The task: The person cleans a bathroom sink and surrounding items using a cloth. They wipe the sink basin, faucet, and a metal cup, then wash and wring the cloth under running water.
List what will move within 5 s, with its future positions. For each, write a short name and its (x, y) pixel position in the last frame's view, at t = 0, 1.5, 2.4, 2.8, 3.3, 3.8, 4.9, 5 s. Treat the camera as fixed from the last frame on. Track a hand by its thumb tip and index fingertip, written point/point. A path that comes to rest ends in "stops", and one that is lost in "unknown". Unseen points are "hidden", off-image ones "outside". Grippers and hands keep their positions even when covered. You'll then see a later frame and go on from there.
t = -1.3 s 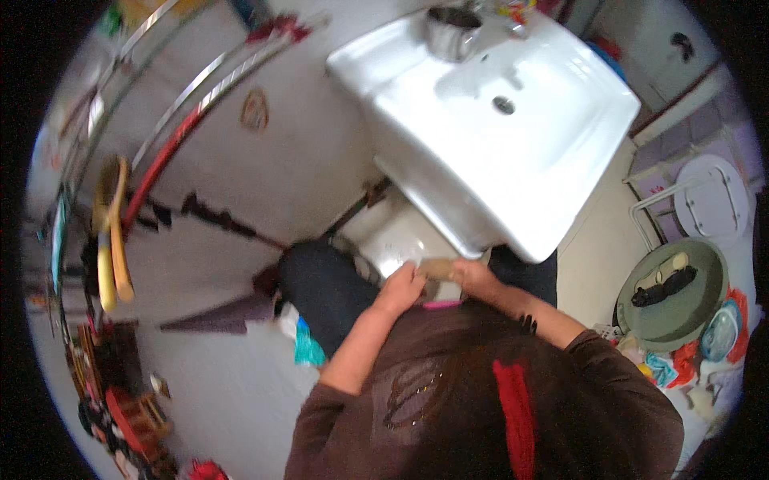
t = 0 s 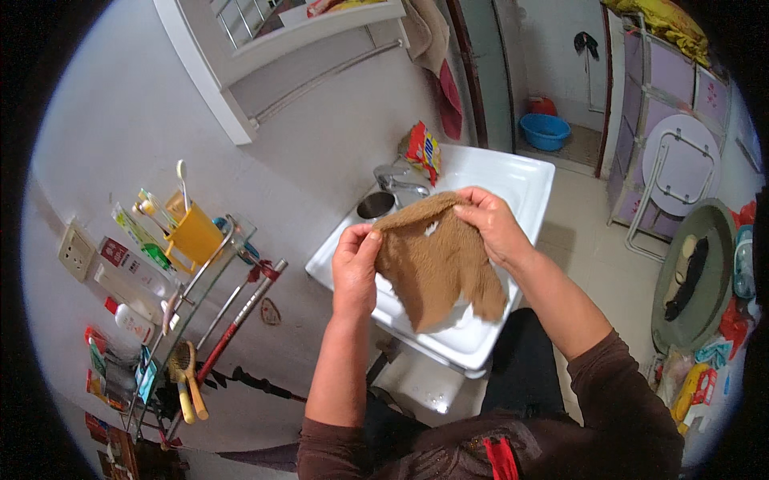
brown cloth: (437, 258) (456, 247) (453, 251) (439, 248) (424, 259) (440, 234) (426, 244) (427, 246)
left hand: (373, 231)/(375, 229) (435, 259)/(432, 256) (438, 240)/(436, 247) (420, 221)/(444, 230) (416, 226)/(428, 233) (435, 242)/(430, 241) (413, 217)/(431, 224) (414, 218)/(432, 225)
right hand: (455, 209)/(446, 200) (445, 189)/(450, 180) (456, 232)/(460, 229) (423, 225)/(428, 231) (424, 239)/(429, 244) (457, 212)/(455, 209) (425, 220)/(430, 234) (425, 220)/(431, 234)

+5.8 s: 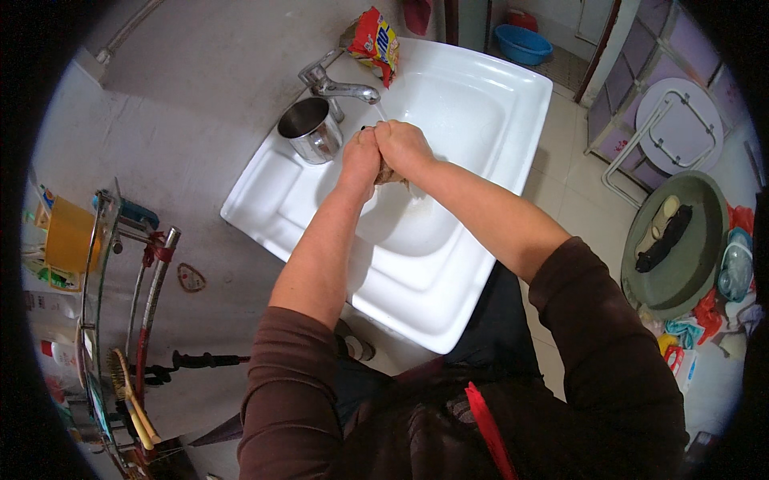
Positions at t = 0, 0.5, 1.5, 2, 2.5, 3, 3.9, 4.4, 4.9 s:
brown cloth: (387, 172) (401, 138) (391, 183) (365, 184) (371, 167) (393, 159) (410, 175) (396, 176) (368, 166)
left hand: (370, 130)/(381, 133) (385, 150)/(371, 155) (380, 173)/(370, 177) (362, 141)/(378, 147) (367, 137)/(385, 143) (377, 167)/(365, 157) (378, 155)/(361, 143) (371, 150)/(370, 167) (364, 133)/(381, 137)
right hand: (377, 124)/(380, 139) (416, 93)/(424, 99) (402, 170)/(409, 162) (367, 152)/(374, 146) (383, 143)/(388, 136) (406, 104)/(415, 114) (416, 139)/(433, 131) (388, 145)/(394, 142) (367, 141)/(377, 137)

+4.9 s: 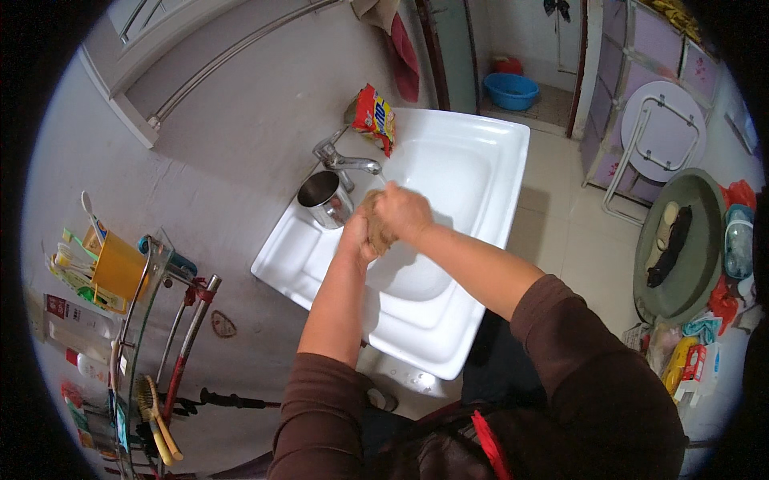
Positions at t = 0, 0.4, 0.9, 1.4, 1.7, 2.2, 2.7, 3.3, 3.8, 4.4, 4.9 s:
brown cloth: (377, 228) (376, 240) (401, 234) (376, 229) (386, 227) (411, 236) (408, 239) (410, 232) (403, 248) (387, 224) (392, 219)
left hand: (372, 200)/(387, 202) (372, 202)/(384, 203) (379, 212)/(380, 220) (370, 200)/(389, 208) (373, 199)/(383, 208) (402, 223)/(395, 226) (391, 215)/(388, 217) (380, 215)/(365, 206) (385, 221)/(389, 236) (375, 201)/(388, 211) (380, 202)/(383, 208)
right hand: (374, 206)/(383, 202) (373, 218)/(380, 213) (412, 221)/(417, 205) (372, 215)/(376, 210) (386, 199)/(395, 201) (416, 199)/(420, 196) (416, 226)/(410, 218) (417, 182)/(425, 168) (403, 230)/(408, 228) (392, 206)/(398, 204) (407, 199)/(409, 192)

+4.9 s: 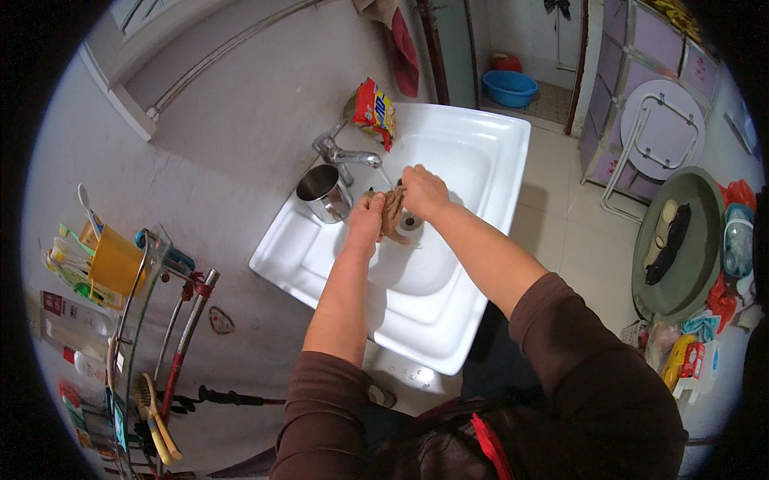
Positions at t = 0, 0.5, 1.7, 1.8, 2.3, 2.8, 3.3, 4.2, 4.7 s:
brown cloth: (392, 214) (392, 232) (385, 208) (402, 217) (415, 233) (399, 218) (397, 220) (417, 221) (388, 222)
left hand: (380, 196)/(383, 203) (382, 215)/(378, 227) (372, 195)/(382, 201) (384, 213)/(388, 212) (399, 213)/(395, 210) (379, 184)/(399, 192) (388, 182)/(395, 190) (411, 214)/(405, 212) (376, 195)/(387, 199)
right hand: (408, 193)/(409, 187) (404, 231)/(404, 223) (399, 187)/(405, 184) (413, 192)/(418, 181) (408, 211)/(412, 208) (387, 192)/(398, 194) (382, 200)/(390, 202) (403, 208)/(414, 202) (380, 195)/(391, 197)

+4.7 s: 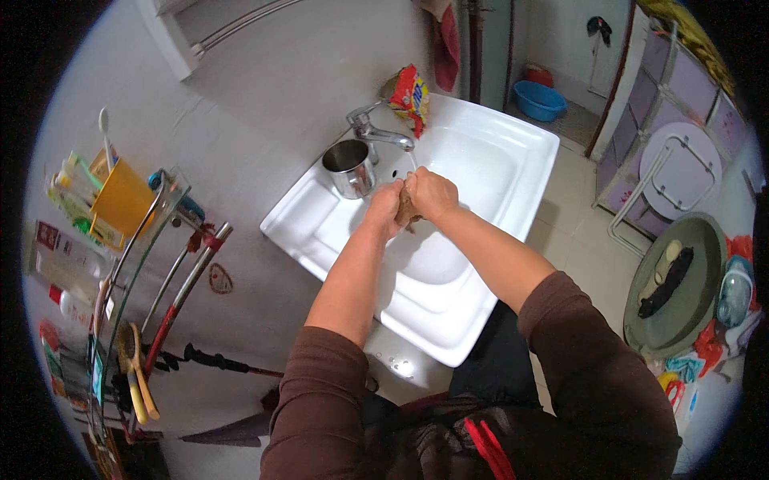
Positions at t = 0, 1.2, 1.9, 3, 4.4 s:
brown cloth: (406, 208) (409, 221) (411, 200) (416, 231) (420, 206)
left hand: (399, 179)/(409, 185) (398, 200)/(395, 213) (396, 183)/(403, 189) (402, 207)/(396, 217) (408, 186)/(403, 178)
right hand: (404, 180)/(414, 183) (420, 210)/(422, 203) (412, 176)/(418, 185) (424, 222)/(419, 220) (411, 179)/(407, 174)

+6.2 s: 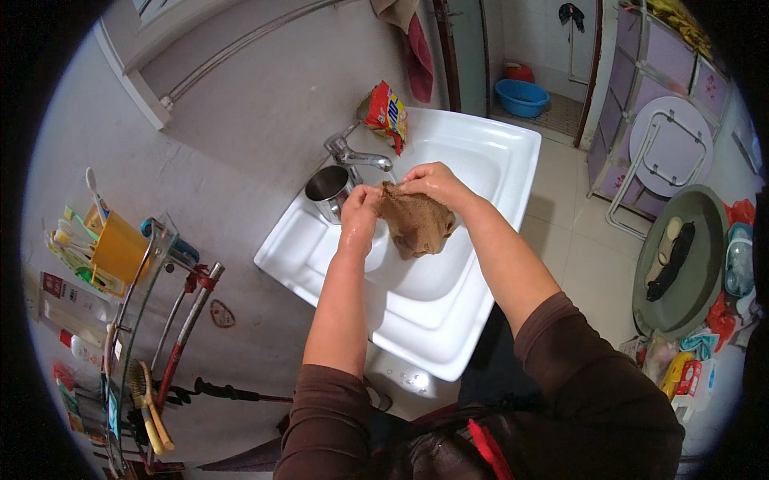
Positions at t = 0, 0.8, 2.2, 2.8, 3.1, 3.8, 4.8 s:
brown cloth: (417, 222) (407, 225) (424, 182) (422, 220) (399, 241) (408, 224) (410, 221)
left hand: (379, 188)/(382, 194) (368, 190)/(366, 189) (367, 179)/(372, 178) (373, 188)/(380, 188) (373, 191)/(379, 192) (374, 193)/(378, 193) (391, 213)/(382, 196)
right hand: (401, 184)/(404, 186) (423, 214)/(426, 207) (412, 167)/(414, 158) (427, 196)/(430, 193) (397, 239)/(399, 234) (406, 206)/(408, 207) (397, 190)/(397, 190)

